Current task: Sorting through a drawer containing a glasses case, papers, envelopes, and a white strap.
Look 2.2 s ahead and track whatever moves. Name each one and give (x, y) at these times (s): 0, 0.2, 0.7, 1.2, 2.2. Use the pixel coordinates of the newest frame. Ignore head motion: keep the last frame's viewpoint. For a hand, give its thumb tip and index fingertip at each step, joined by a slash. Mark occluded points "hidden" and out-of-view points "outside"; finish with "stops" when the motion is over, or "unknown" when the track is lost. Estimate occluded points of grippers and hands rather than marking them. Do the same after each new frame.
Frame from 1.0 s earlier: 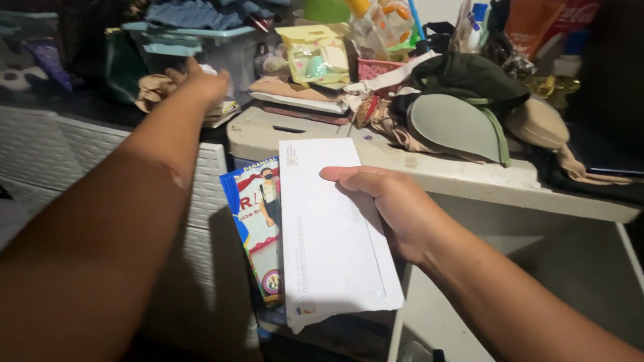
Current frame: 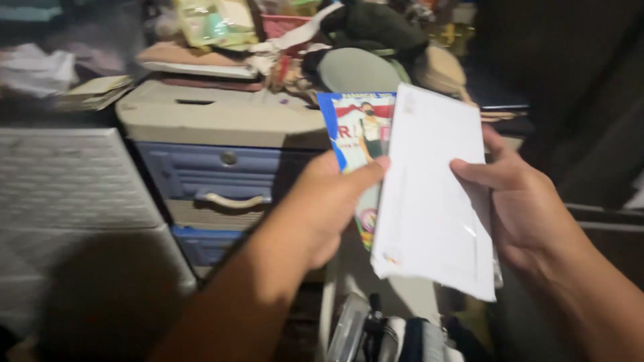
white envelope: (436, 191) (471, 209) (491, 204) (506, 201) (502, 203)
stack of blue-bordered photo and cards: (360, 161) (404, 172) (395, 168) (415, 189) (408, 184)
left hand: (385, 161)/(391, 148) (417, 169)/(424, 159) (381, 158)/(377, 171) (405, 159)/(414, 159) (386, 172)/(399, 161)
right hand: (454, 166)/(457, 127) (495, 194)/(482, 179) (516, 203)/(499, 189) (528, 193)/(516, 172) (535, 174)/(506, 171)

